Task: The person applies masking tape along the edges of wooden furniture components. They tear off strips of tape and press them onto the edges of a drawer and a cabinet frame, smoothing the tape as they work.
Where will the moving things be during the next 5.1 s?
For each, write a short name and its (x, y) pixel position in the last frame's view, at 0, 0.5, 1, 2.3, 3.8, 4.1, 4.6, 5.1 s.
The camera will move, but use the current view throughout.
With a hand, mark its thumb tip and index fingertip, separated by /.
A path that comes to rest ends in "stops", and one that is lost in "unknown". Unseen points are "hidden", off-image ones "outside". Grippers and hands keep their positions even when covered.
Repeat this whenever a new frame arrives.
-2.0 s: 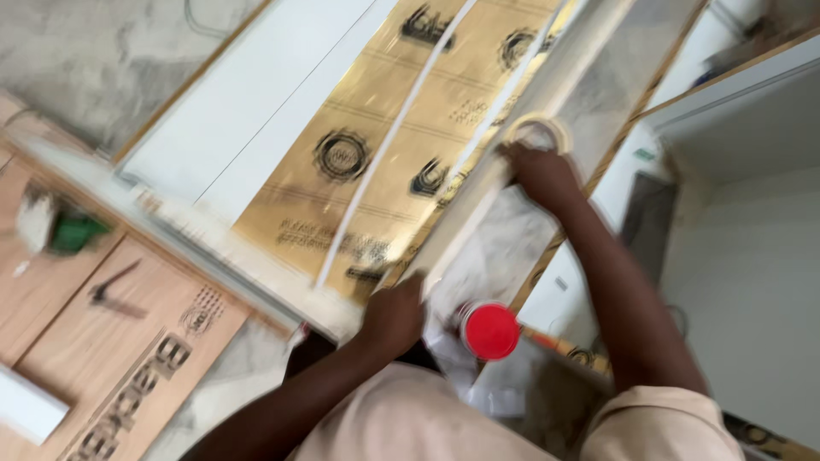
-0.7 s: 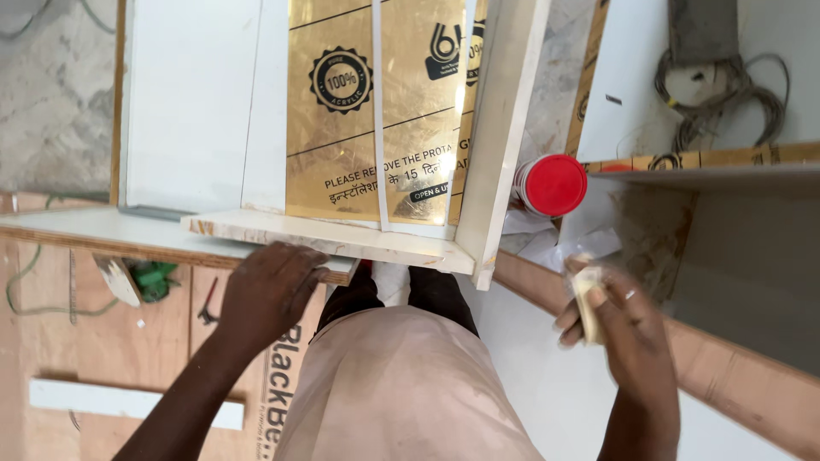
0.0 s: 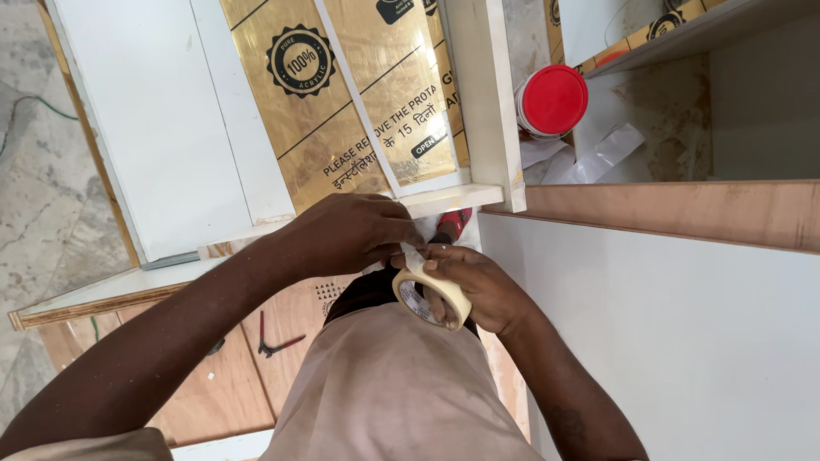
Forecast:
roll of masking tape: (430, 297) (424, 299) (413, 299) (406, 298) (366, 316) (351, 314) (342, 302) (338, 305)
left hand: (398, 259)/(417, 245) (398, 258)/(420, 245) (386, 243)/(385, 232) (347, 241)/(351, 240) (392, 255)/(362, 247) (384, 257)/(360, 253) (374, 258)/(362, 246) (373, 261)/(362, 248)
right hand: (430, 263)/(410, 264) (431, 249)/(416, 268) (426, 248)/(401, 247) (409, 252)/(392, 262) (377, 275)/(366, 276) (360, 272)/(350, 272) (355, 264)/(339, 258) (357, 262)/(340, 253)

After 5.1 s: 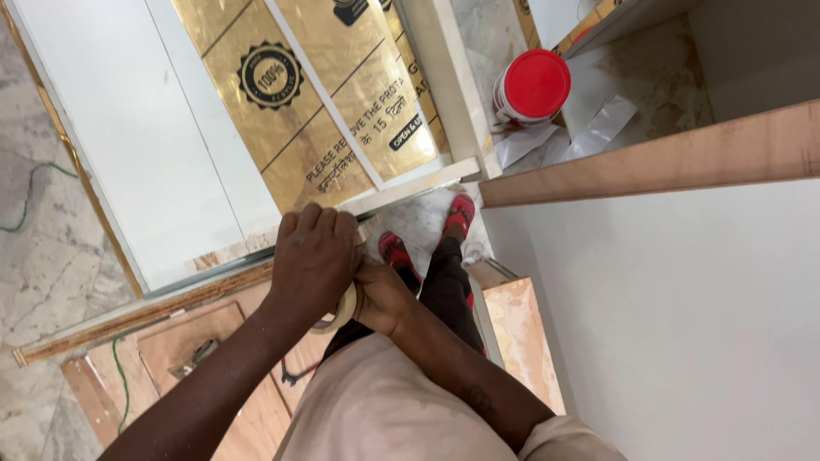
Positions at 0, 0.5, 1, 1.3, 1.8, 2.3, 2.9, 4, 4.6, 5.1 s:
roll of masking tape: (336, 305) (333, 312) (376, 306) (427, 286) (445, 279) (462, 256) (442, 257) (417, 249) (413, 277) (389, 280)
left hand: (358, 250)/(344, 236) (361, 251)/(343, 238) (339, 250)/(332, 238) (340, 270)/(317, 225) (314, 264)/(303, 250) (382, 197)/(400, 180) (401, 216)/(410, 212) (424, 279)/(408, 254) (434, 289)/(410, 278) (422, 294)/(388, 266)
right hand: (349, 259)/(331, 253) (354, 263)/(328, 260) (377, 274)/(370, 274) (418, 271)/(416, 256) (439, 262)/(429, 251) (449, 239)/(428, 241) (437, 223)/(411, 234) (415, 227)/(409, 224) (409, 251)/(403, 255) (411, 237)/(408, 240)

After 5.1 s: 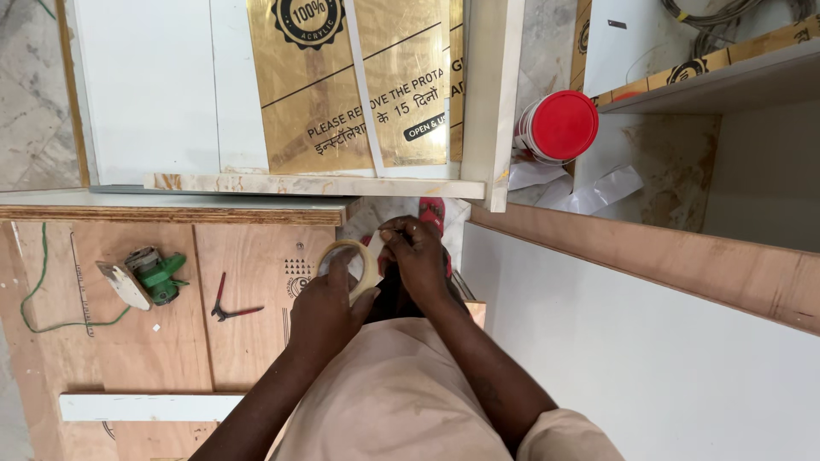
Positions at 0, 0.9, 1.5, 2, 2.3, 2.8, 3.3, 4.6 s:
roll of masking tape: (347, 269) (330, 258) (321, 255) (324, 255) (319, 255) (317, 258) (314, 255) (334, 247)
left hand: (375, 294)/(352, 254) (374, 274)/(361, 234) (361, 281)/(361, 232) (369, 278)/(364, 230) (359, 279)/(355, 227) (355, 282)/(352, 231) (351, 277)/(350, 220) (356, 254)/(332, 238)
right hand: (385, 233)/(382, 235) (366, 210)/(372, 206) (364, 209)/(369, 207) (370, 212)/(382, 205) (358, 213)/(375, 205) (360, 213)/(383, 208) (374, 223)/(366, 202) (367, 231)/(348, 207)

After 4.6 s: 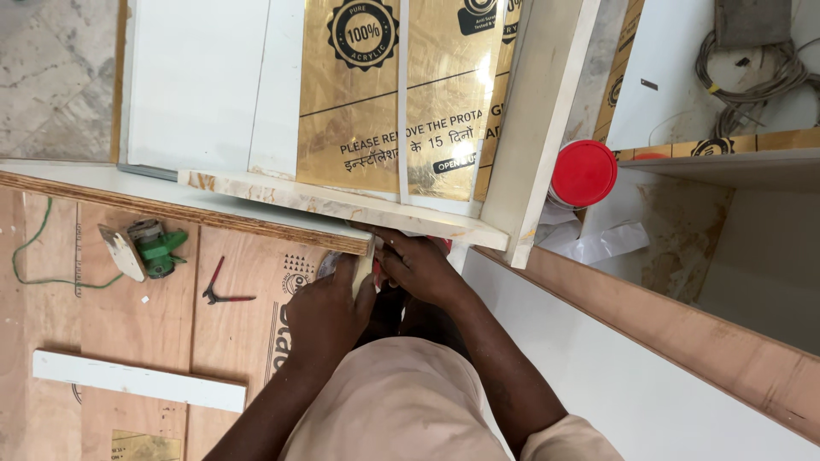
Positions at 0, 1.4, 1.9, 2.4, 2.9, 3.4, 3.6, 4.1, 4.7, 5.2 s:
roll of masking tape: (351, 269) (321, 266) (283, 265) (290, 294) (296, 319) (289, 346) (308, 342) (335, 330) (348, 330) (360, 309)
left hand: (372, 279)/(351, 260) (350, 259)/(340, 252) (331, 258)/(323, 261) (332, 252)/(326, 257) (311, 298)/(307, 292) (302, 325)/(297, 316) (319, 323)/(316, 307) (340, 332)/(346, 307) (347, 330)/(353, 297) (363, 325)/(363, 277)
right hand: (385, 256)/(369, 229) (375, 246)/(376, 224) (359, 243)/(373, 229) (350, 235)/(375, 223) (358, 237)/(380, 221) (366, 231)/(380, 218) (362, 247)/(384, 223) (355, 311)/(359, 299) (363, 305)/(366, 302) (382, 286)/(385, 284)

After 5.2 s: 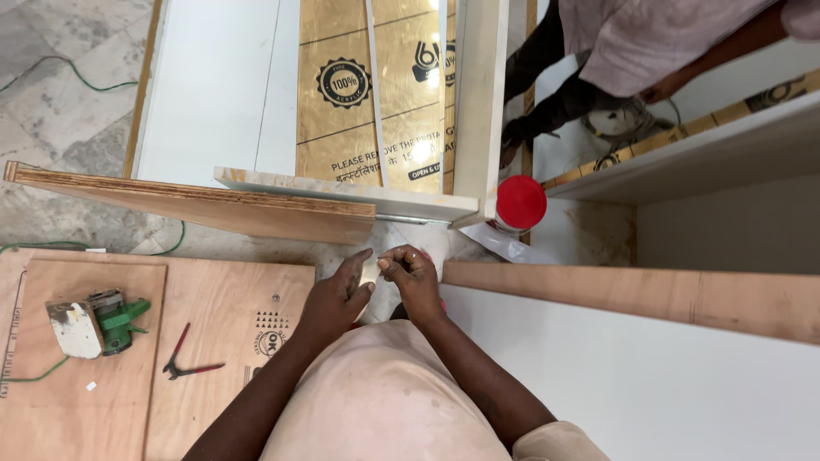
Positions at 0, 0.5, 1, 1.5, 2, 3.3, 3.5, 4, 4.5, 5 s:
roll of masking tape: (365, 283) (391, 281) (372, 273) (378, 247) (380, 244) (360, 248) stops
left hand: (371, 291)/(366, 253) (407, 268)/(399, 258) (383, 259)/(374, 259) (389, 232)/(376, 238) (393, 243)/(374, 233) (393, 248)/(376, 231) (393, 249)/(375, 233) (389, 250)/(374, 234) (386, 252)/(372, 234) (388, 250)/(382, 235)
right hand: (382, 262)/(384, 262) (421, 242)/(419, 243) (410, 242)/(411, 237) (391, 230)/(384, 221) (381, 231)/(384, 228) (378, 224)/(385, 222) (376, 224)/(379, 221) (372, 222)/(369, 216) (377, 227)/(370, 217) (375, 233)/(367, 217)

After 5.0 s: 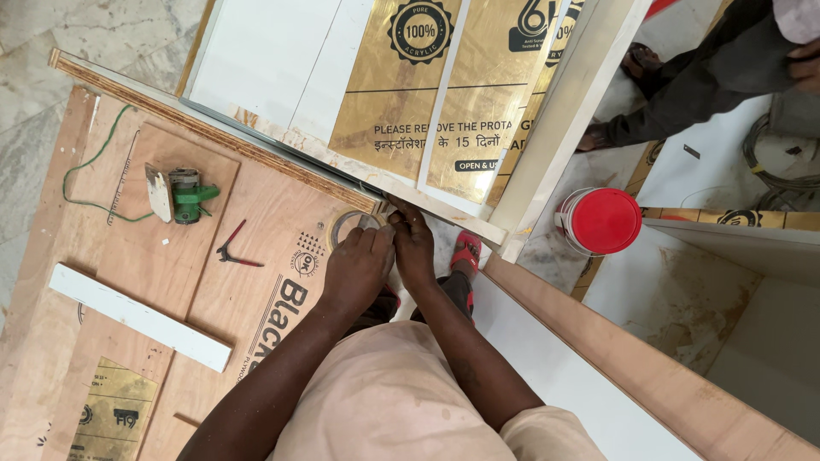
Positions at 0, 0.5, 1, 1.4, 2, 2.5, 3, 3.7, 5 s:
roll of masking tape: (354, 236) (352, 232) (354, 233) (354, 236) (355, 242) (331, 237) (321, 222) (329, 209) (319, 206)
left hand: (390, 249)/(388, 230) (387, 246)/(385, 232) (388, 247)/(379, 228) (391, 248)/(371, 229) (389, 239)/(371, 225) (369, 231)/(366, 228) (359, 230)/(364, 218) (353, 221)/(357, 208) (345, 227)/(342, 224)
right hand: (394, 219)/(392, 199) (396, 227)/(395, 196) (391, 229)/(386, 194) (397, 228)/(391, 198) (393, 218)/(389, 207) (397, 220)/(395, 210) (379, 227)/(397, 198) (387, 223)/(395, 205) (367, 201)/(397, 197)

